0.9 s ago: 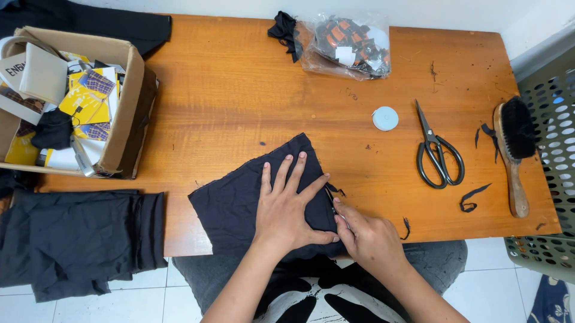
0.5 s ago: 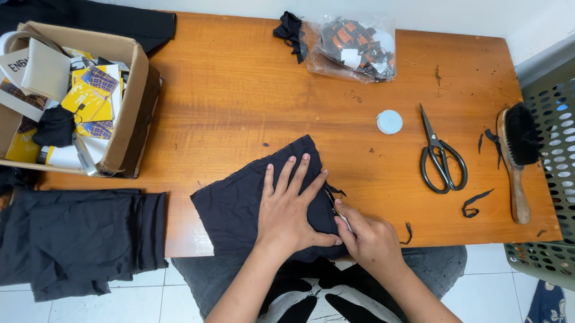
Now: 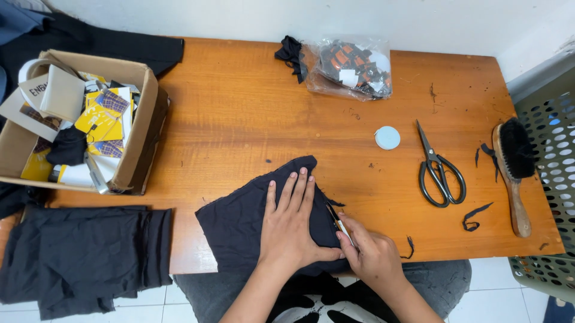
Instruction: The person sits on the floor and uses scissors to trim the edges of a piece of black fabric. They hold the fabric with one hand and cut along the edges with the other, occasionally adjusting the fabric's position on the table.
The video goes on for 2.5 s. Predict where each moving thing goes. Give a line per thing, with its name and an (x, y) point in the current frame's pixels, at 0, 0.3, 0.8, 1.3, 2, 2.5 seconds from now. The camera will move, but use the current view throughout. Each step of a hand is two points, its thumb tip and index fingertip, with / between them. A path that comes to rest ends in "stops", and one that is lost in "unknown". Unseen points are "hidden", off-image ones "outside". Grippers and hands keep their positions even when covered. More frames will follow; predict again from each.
black fabric piece: (267, 223) (267, 219) (269, 218) (266, 222) (273, 231) (276, 235)
small metal thread snips: (341, 227) (342, 225) (342, 227) (345, 232) (356, 260) (365, 221)
left hand: (345, 254)/(312, 178) (340, 246)/(320, 191) (339, 248)/(320, 188) (344, 253)/(311, 182) (323, 239)/(326, 212) (330, 250)/(320, 208)
right hand: (340, 236)/(342, 216) (342, 235)/(342, 214) (343, 237)/(343, 217) (348, 242)/(346, 222) (359, 276)/(358, 256) (364, 230)/(361, 217)

